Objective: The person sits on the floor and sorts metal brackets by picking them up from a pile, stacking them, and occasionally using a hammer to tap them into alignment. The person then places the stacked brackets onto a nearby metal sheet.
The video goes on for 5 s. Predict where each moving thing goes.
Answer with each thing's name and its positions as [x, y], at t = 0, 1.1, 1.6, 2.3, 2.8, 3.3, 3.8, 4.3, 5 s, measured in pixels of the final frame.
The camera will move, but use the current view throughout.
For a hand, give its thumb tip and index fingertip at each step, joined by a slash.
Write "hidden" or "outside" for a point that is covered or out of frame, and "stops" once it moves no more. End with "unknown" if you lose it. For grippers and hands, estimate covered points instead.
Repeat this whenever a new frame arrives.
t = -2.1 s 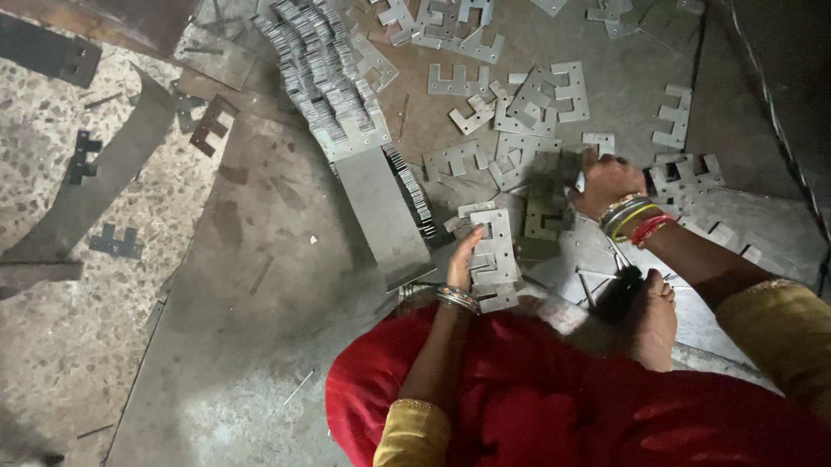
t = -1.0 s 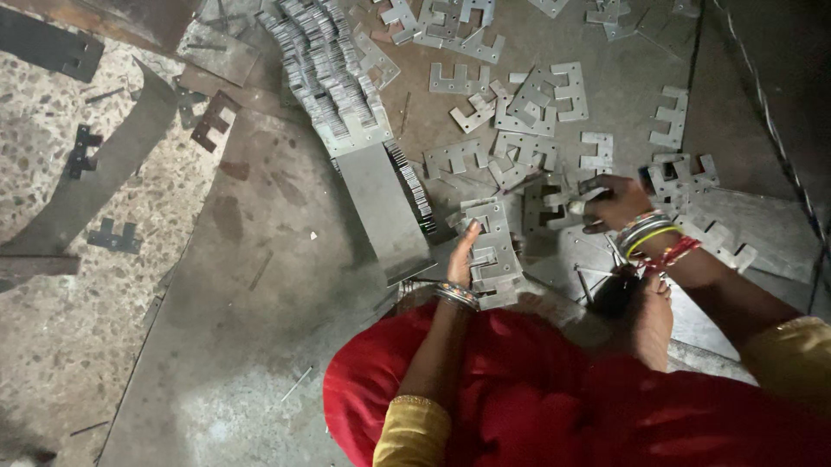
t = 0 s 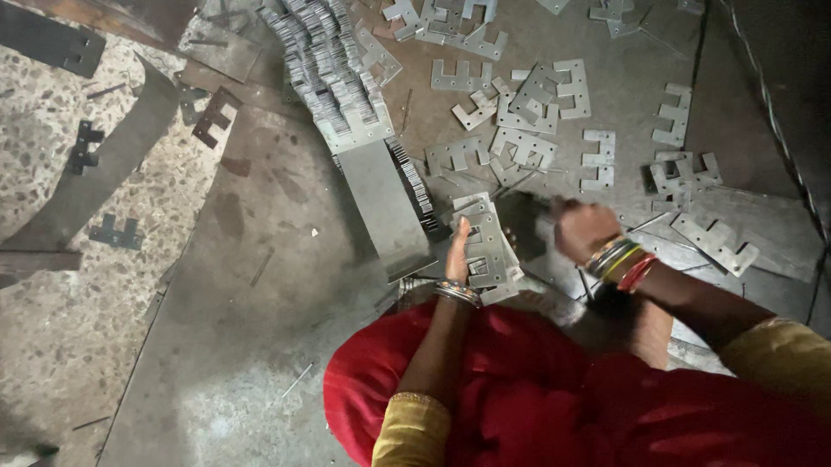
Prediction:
bunch of E-shaped metal brackets: [487, 246] [493, 251] [491, 251] [499, 253] [499, 257] [500, 258] [492, 250] [492, 247] [499, 246]
E-shaped metal bracket: [599, 160] [598, 155] [517, 238] [503, 258] hidden hidden hidden hidden hidden
E-shaped metal bracket: [525, 147] [525, 147] [525, 147] [574, 183] [515, 260] [507, 271] hidden hidden hidden
E-shaped metal bracket: [514, 169] [514, 169] [514, 169] [514, 169] [514, 169] [547, 187] [541, 186] [486, 258] hidden
E-shaped metal bracket: hidden hidden hidden hidden hidden [572, 267] [572, 267] [571, 264] [506, 251]
left hand: [460, 221]/[490, 225] [470, 225]/[500, 228] [466, 222]/[496, 218] [476, 230]/[509, 232] [484, 232]/[506, 232] [496, 237]/[516, 239] [474, 228]/[500, 225] [479, 230]/[498, 226] [488, 236]/[498, 228]
right hand: [563, 224]/[564, 205] [591, 165]/[629, 142] [561, 216]/[549, 191] [586, 172]/[592, 160] [560, 268]/[544, 266] [574, 208]/[553, 167] [552, 202]/[547, 173] [564, 258]/[577, 236] [533, 249]/[526, 230]

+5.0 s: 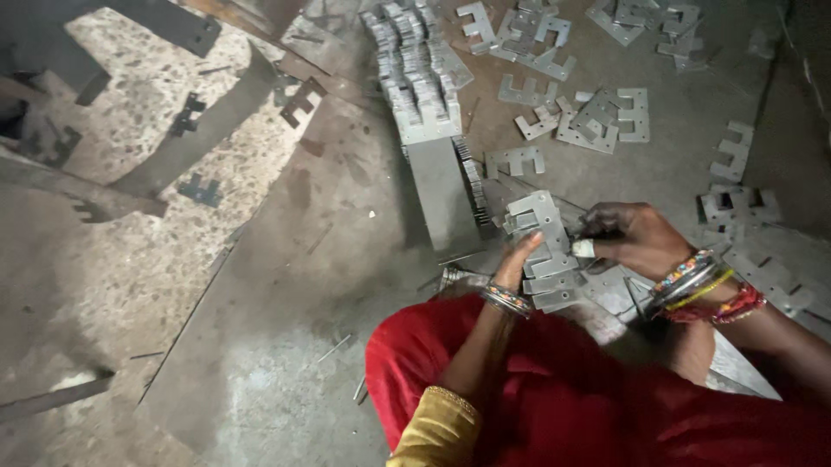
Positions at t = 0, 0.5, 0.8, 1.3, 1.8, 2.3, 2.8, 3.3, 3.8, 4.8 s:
bunch of E-shaped metal brackets: [545, 250] [487, 198] [488, 206] [467, 218] [461, 206] [460, 200] [460, 203] [442, 157] [448, 131] [440, 124]
long row of stacked metal brackets: [413, 71] [413, 71] [413, 71] [413, 71] [413, 71] [413, 71] [413, 71] [413, 71] [413, 71] [422, 43]
left hand: [536, 238]/[546, 233] [500, 203]/[486, 164] [487, 242]/[475, 183] [437, 200]/[437, 195] [391, 179]/[397, 157] [388, 171]/[406, 150] [399, 175]/[433, 175] [380, 163]/[384, 151] [456, 183]/[395, 134] [378, 74]/[379, 70]
right hand: [581, 247]/[576, 231] [519, 216]/[559, 144] [494, 232]/[508, 162] [494, 231]/[484, 177] [472, 231]/[483, 163] [480, 236]/[486, 150] [477, 233]/[471, 167] [460, 194]/[450, 119] [466, 173]/[494, 102] [464, 157]/[486, 71]

